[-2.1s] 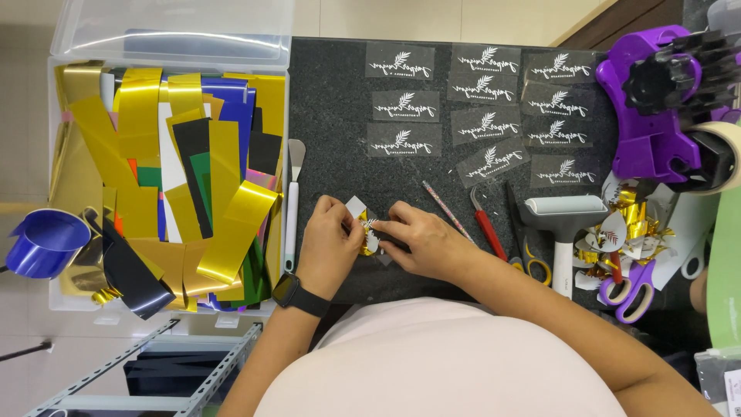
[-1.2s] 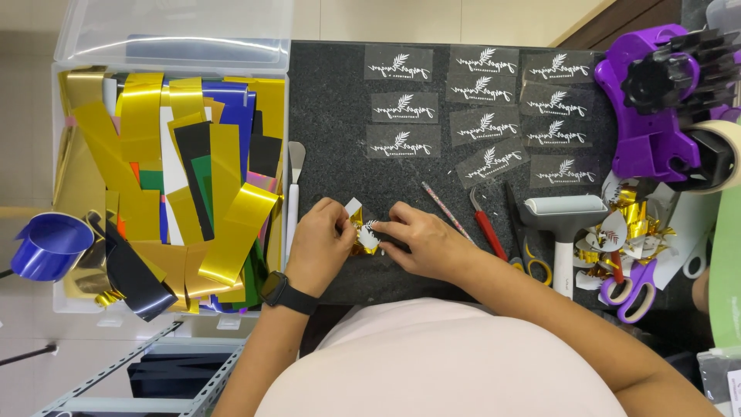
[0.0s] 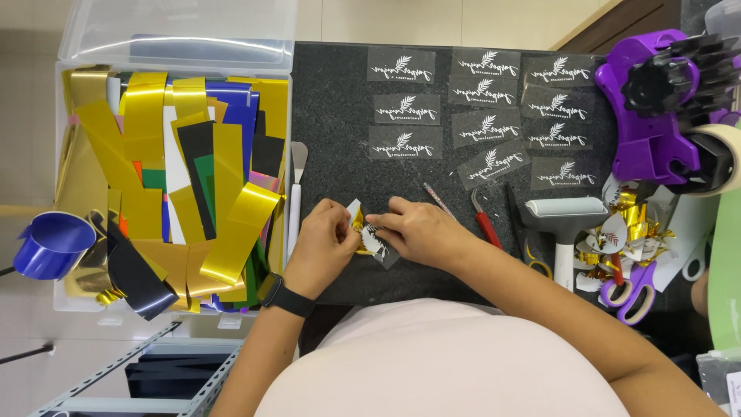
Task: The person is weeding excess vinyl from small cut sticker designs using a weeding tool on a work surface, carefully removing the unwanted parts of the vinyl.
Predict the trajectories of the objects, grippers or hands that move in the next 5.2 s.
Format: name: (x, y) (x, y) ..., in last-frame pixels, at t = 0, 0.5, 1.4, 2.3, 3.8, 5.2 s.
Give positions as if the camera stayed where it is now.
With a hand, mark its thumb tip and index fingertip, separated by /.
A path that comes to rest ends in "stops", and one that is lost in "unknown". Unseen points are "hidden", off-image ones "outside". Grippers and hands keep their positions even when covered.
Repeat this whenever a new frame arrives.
white and gold vinyl sticker piece: (372, 236) (370, 236) (377, 228) (375, 240) (369, 239) (379, 221)
left hand: (347, 230)/(346, 239) (364, 235)/(363, 239) (372, 236)/(371, 222) (361, 223)/(360, 230) (344, 224)/(346, 237) (372, 214)/(374, 219)

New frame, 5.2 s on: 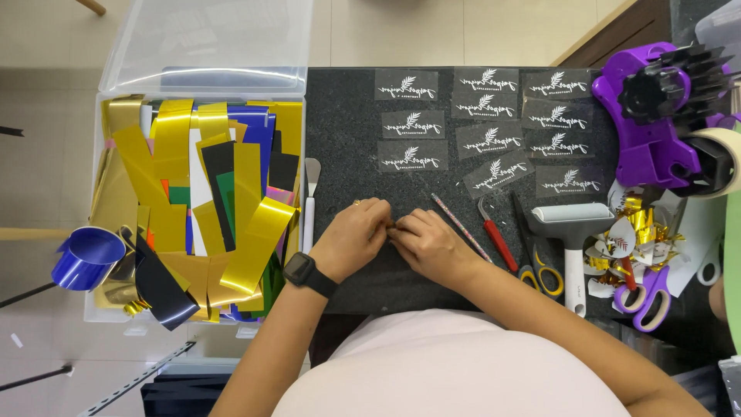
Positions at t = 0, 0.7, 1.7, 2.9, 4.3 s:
white and gold vinyl sticker piece: (389, 231) (383, 229) (386, 239) (372, 211) (393, 219)
left hand: (383, 224)/(385, 228) (368, 225)/(369, 228) (379, 239)/(386, 245) (384, 243)/(385, 238) (379, 243)/(381, 248)
right hand: (390, 238)/(394, 238) (392, 236)/(401, 238) (393, 227)/(396, 226) (388, 238)/(392, 240) (406, 217)/(413, 221)

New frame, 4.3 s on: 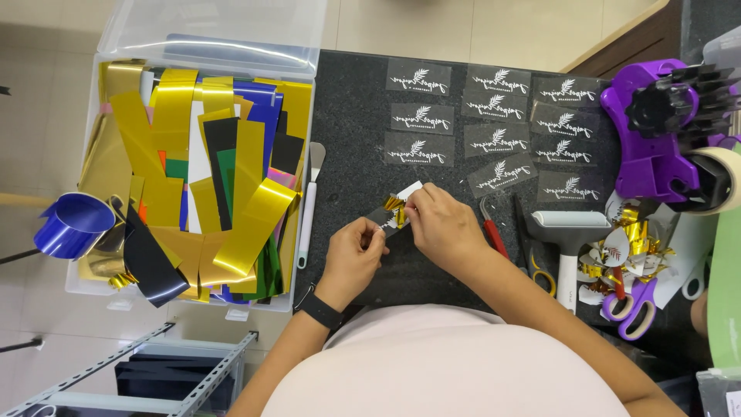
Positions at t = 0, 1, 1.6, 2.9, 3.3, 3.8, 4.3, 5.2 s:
left hand: (381, 234)/(382, 239) (380, 228)/(374, 222) (378, 224)/(370, 216) (376, 231)/(373, 217) (377, 230)/(373, 214) (383, 232)/(383, 218) (388, 230)/(386, 208) (391, 231)/(381, 212)
right hand: (409, 210)/(416, 214) (392, 223)/(397, 196) (392, 225)/(394, 204) (399, 221)/(397, 209) (400, 221)/(397, 214) (387, 226)/(397, 225) (396, 224)/(402, 226) (395, 219)/(396, 219)

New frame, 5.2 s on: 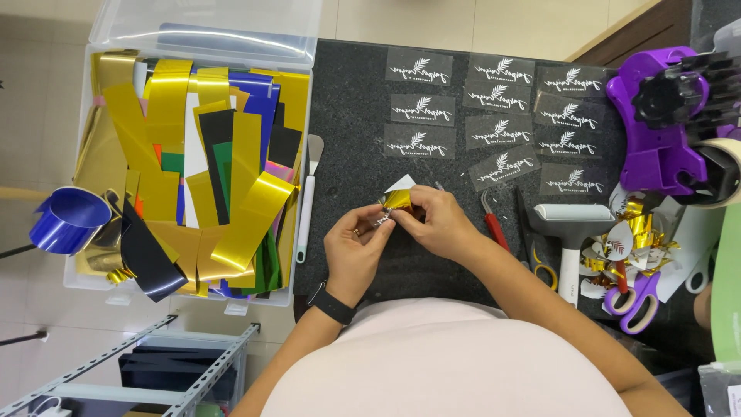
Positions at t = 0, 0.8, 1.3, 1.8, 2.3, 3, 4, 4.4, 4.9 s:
pink glitter weeding pen: (440, 186) (440, 186) (440, 186) (440, 186) (440, 186) (440, 186) (440, 186) (440, 186) (480, 202)
left hand: (391, 225)/(381, 206) (385, 221)/(375, 209) (382, 218)/(377, 206) (387, 221)/(378, 208) (385, 220)/(375, 213) (381, 221)/(371, 214) (374, 228)/(379, 193) (381, 231)/(392, 221) (385, 240)/(391, 226)
right hand: (395, 213)/(396, 213) (387, 221)/(394, 215) (388, 219)/(393, 209) (392, 214)/(395, 209) (392, 217)/(397, 215) (394, 215)/(397, 212) (412, 217)/(413, 211) (512, 240)/(511, 240) (442, 221)/(443, 218)

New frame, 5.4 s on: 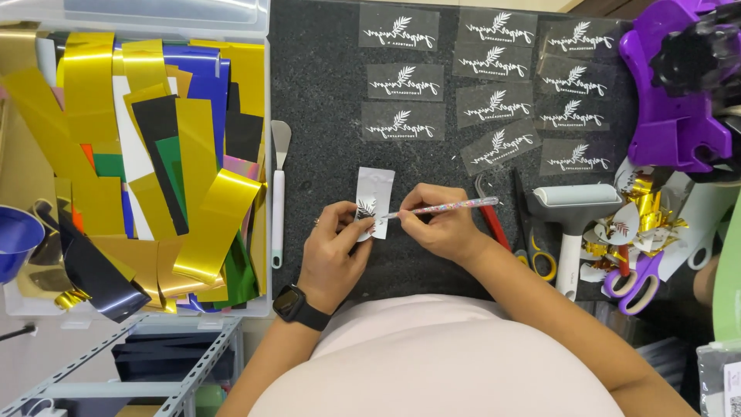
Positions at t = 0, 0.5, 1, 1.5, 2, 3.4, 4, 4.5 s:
pink glitter weeding pen: (441, 208) (437, 210) (438, 206) (443, 201) (438, 204) (442, 238) (437, 243) (436, 247)
left hand: (367, 232)/(370, 220) (371, 223)/(374, 217) (376, 236)/(381, 217) (369, 227)/(377, 218) (371, 226)/(377, 219) (376, 210)/(374, 211) stops
right hand: (394, 208)/(402, 215) (395, 211)/(403, 217) (396, 208)/(404, 215) (398, 205)/(405, 212) (396, 206)/(403, 215) (400, 224)/(402, 226) (396, 225)/(399, 232) (395, 225)/(400, 234)

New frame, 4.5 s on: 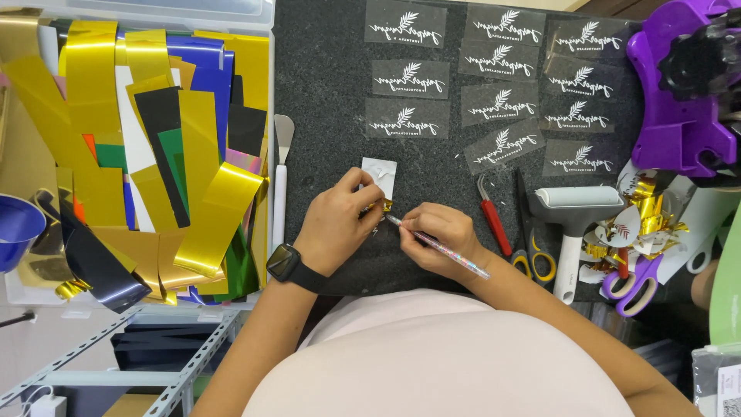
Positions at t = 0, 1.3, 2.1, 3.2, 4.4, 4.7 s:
pink glitter weeding pen: (438, 246) (444, 236) (437, 244) (439, 243) (439, 252) (450, 227)
right hand: (398, 223)/(401, 232) (400, 221)/(403, 222) (398, 223)/(402, 228) (399, 225)/(403, 229) (402, 230)/(400, 231) (412, 209)/(409, 204)

